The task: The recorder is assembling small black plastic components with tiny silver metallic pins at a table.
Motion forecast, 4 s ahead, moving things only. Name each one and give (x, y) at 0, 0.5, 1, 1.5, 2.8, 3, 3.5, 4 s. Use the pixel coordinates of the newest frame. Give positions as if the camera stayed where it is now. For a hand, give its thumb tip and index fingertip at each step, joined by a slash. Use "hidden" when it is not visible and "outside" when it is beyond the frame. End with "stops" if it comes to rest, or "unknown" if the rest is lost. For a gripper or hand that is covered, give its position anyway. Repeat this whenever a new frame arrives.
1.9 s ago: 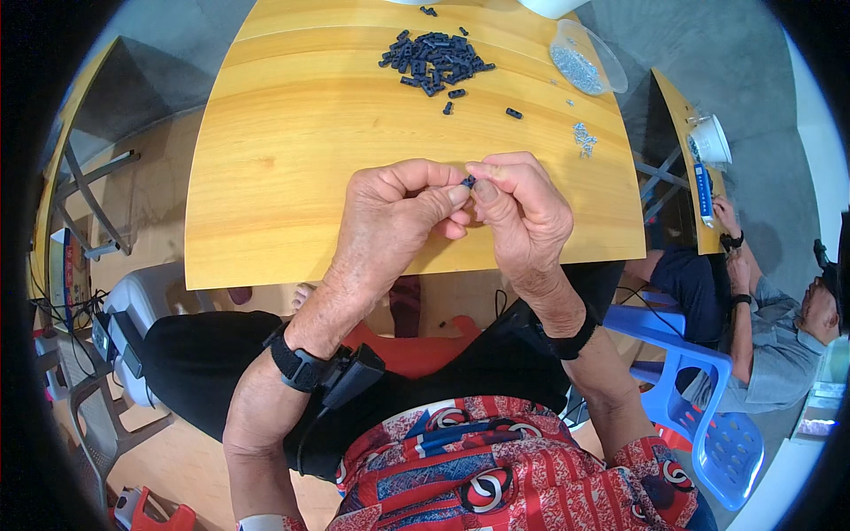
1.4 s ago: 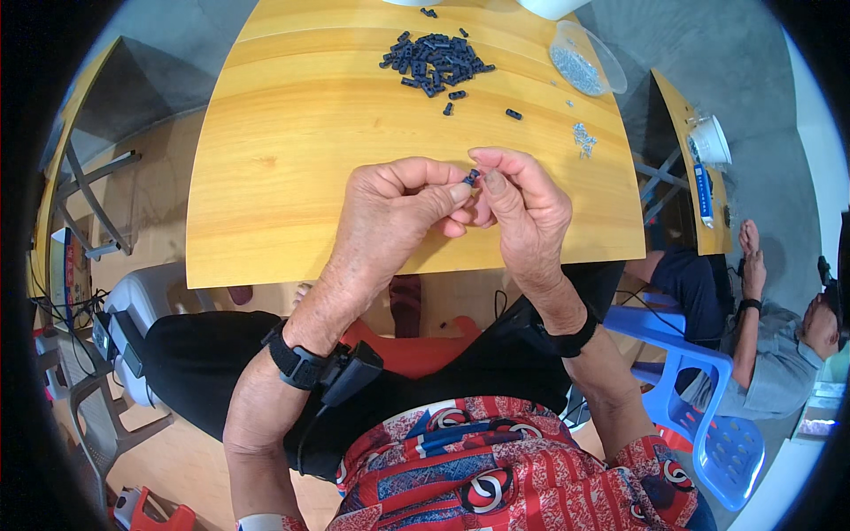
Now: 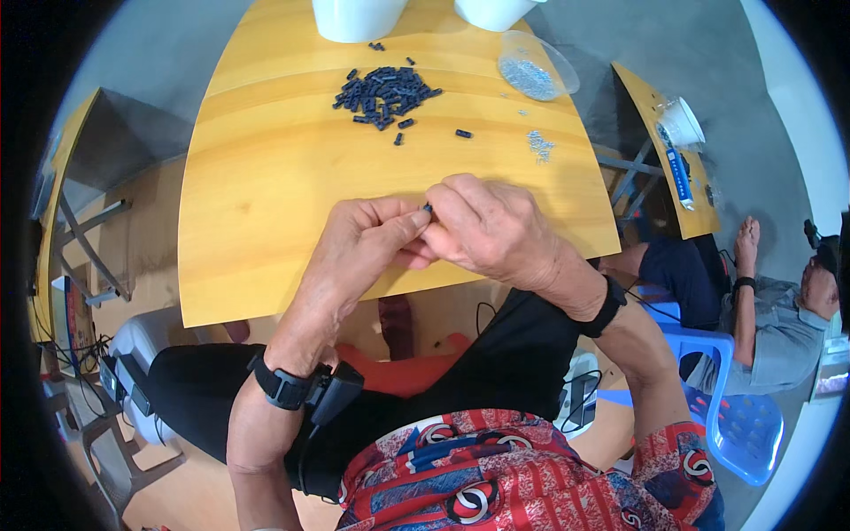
left hand: (425, 216)/(438, 225) (423, 228)/(439, 241) (425, 221)/(439, 236) (426, 226)/(436, 245) (432, 220)/(443, 232) stops
right hand: (431, 229)/(449, 214) (430, 257)/(452, 236) (435, 232)/(457, 225) (436, 241)/(458, 230) (448, 238)/(468, 212) (442, 235)/(459, 209) (446, 223)/(452, 204) (467, 212)/(459, 204)

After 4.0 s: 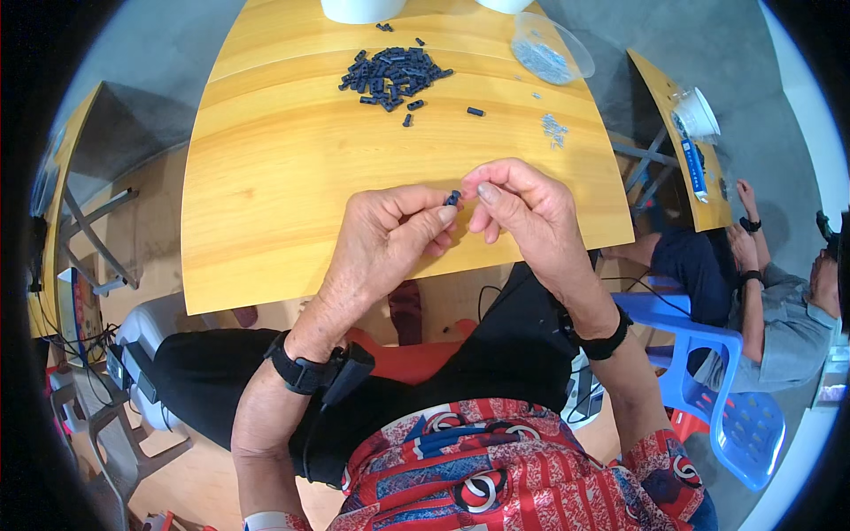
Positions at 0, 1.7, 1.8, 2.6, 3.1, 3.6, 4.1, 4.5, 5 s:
small black plastic component: (453, 199) (439, 199) (441, 199) hidden hidden hidden (436, 197) (437, 214) (663, 233)
left hand: (448, 212)/(456, 219) (432, 209)/(434, 199) (432, 209)/(434, 200) (425, 216)/(432, 202) (431, 217)/(430, 209) (428, 223)/(428, 213) (431, 212)/(427, 204) (435, 230)/(429, 225) (428, 236)/(420, 229)
right hand: (478, 197)/(470, 188) (452, 187)/(455, 184) (455, 173)/(455, 171) (388, 106)/(359, 133) (361, 146)/(353, 146) (355, 158)/(345, 144) (467, 91)/(422, 96) (433, 241)/(443, 206) (649, 240)/(652, 224)

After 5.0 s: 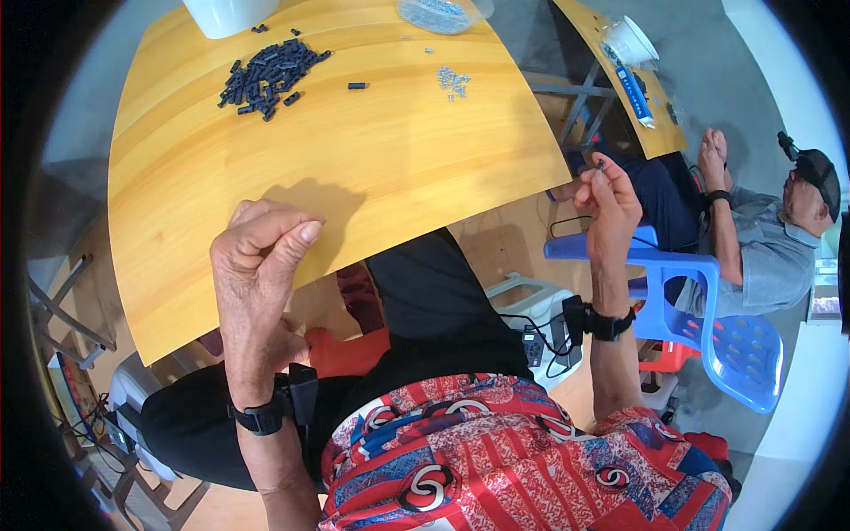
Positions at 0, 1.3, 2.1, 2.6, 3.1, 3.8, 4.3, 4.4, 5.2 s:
small black plastic component: (357, 86) hidden (322, 160) (277, 196) (276, 200) (278, 199) (278, 200) (277, 201) (267, 206)
left hand: (314, 235)/(307, 230) (298, 234)/(292, 223) (293, 230)/(289, 215) (285, 218)/(269, 194) (280, 216)/(270, 202) (283, 217)/(272, 199) (285, 219)/(275, 196) (284, 219)/(273, 200) (276, 221)/(265, 207)
right hand: (585, 176)/(585, 158) (326, 85)/(322, 72) (336, 160)/(336, 151) (293, 194)/(296, 194) (294, 200)/(294, 205) (296, 207)/(293, 204) (296, 208)/(293, 207) (295, 207)/(291, 206) (455, 66)/(451, 60)

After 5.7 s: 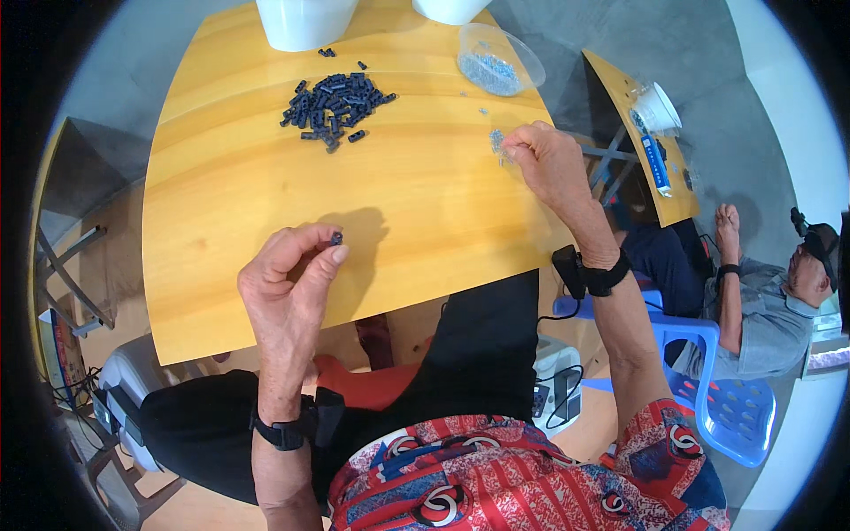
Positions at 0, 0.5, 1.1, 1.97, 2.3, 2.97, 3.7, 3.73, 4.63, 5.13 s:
right hand: (512, 151)/(510, 150) (503, 168)/(506, 165) (365, 238)/(367, 233) (363, 222)/(354, 224) (365, 224)/(351, 205) (360, 238)/(337, 206) (360, 235)/(356, 216) (363, 236)/(360, 219) (372, 208)/(369, 203) (383, 115)/(379, 108)

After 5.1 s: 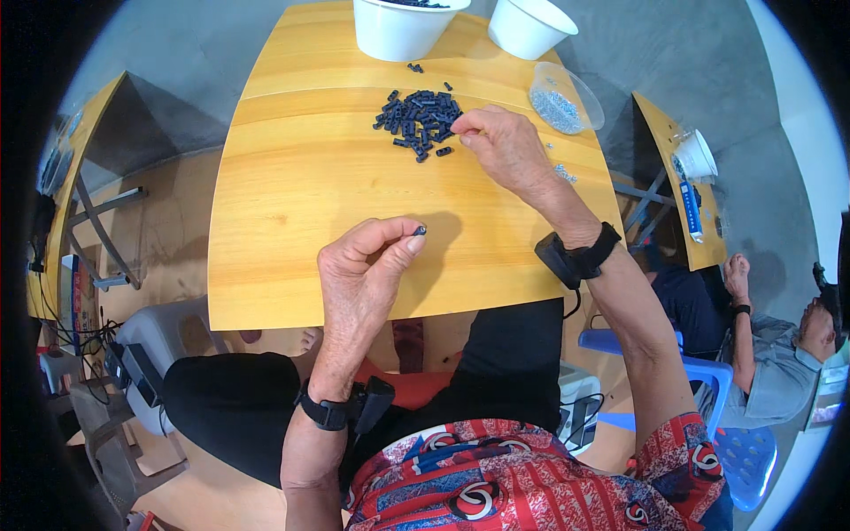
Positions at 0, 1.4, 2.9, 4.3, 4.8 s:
small black plastic component: (420, 231) (425, 233) (418, 232) (442, 211) (453, 211)
small black plastic insert: hidden (451, 141) (425, 228) hidden hidden
left hand: (415, 245)/(414, 232) (418, 245)/(419, 236) (413, 244)/(416, 232) (437, 224)/(444, 218) (436, 226)/(441, 215)
right hand: (465, 136)/(461, 128) (461, 141)/(461, 134) (442, 231)/(434, 225) (455, 206)/(447, 194) (448, 210)/(454, 205)

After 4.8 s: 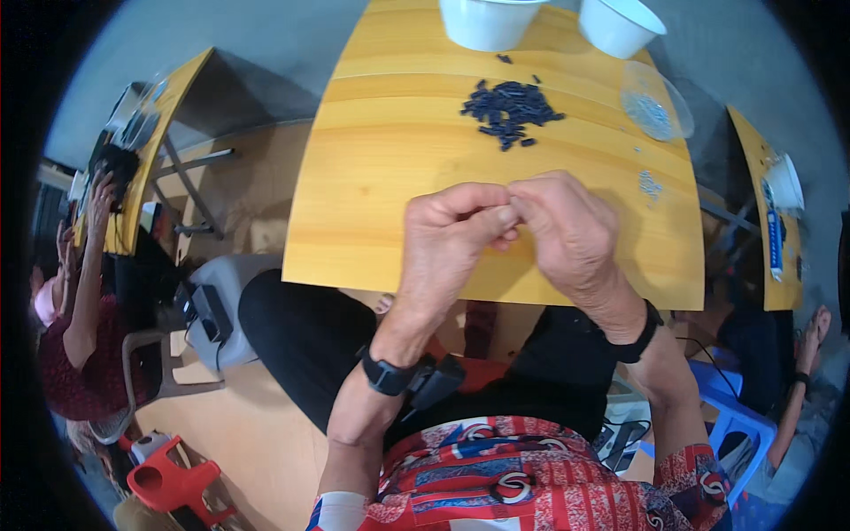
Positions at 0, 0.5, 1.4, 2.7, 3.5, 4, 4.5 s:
small black plastic component: (530, 201) (540, 203) (553, 227) hidden hidden hidden (744, 264)
left hand: (512, 214)/(518, 204) (529, 212)/(537, 203) (550, 236)/(557, 236) (541, 241)/(551, 247) (534, 252)/(549, 258) (551, 252)/(557, 254) (554, 246)/(555, 249)
right hand: (523, 199)/(529, 195) (553, 213)/(549, 190) (557, 242)/(570, 230) (553, 254)/(574, 252) (542, 273)/(569, 272) (560, 272)/(581, 263) (732, 276)/(739, 255)

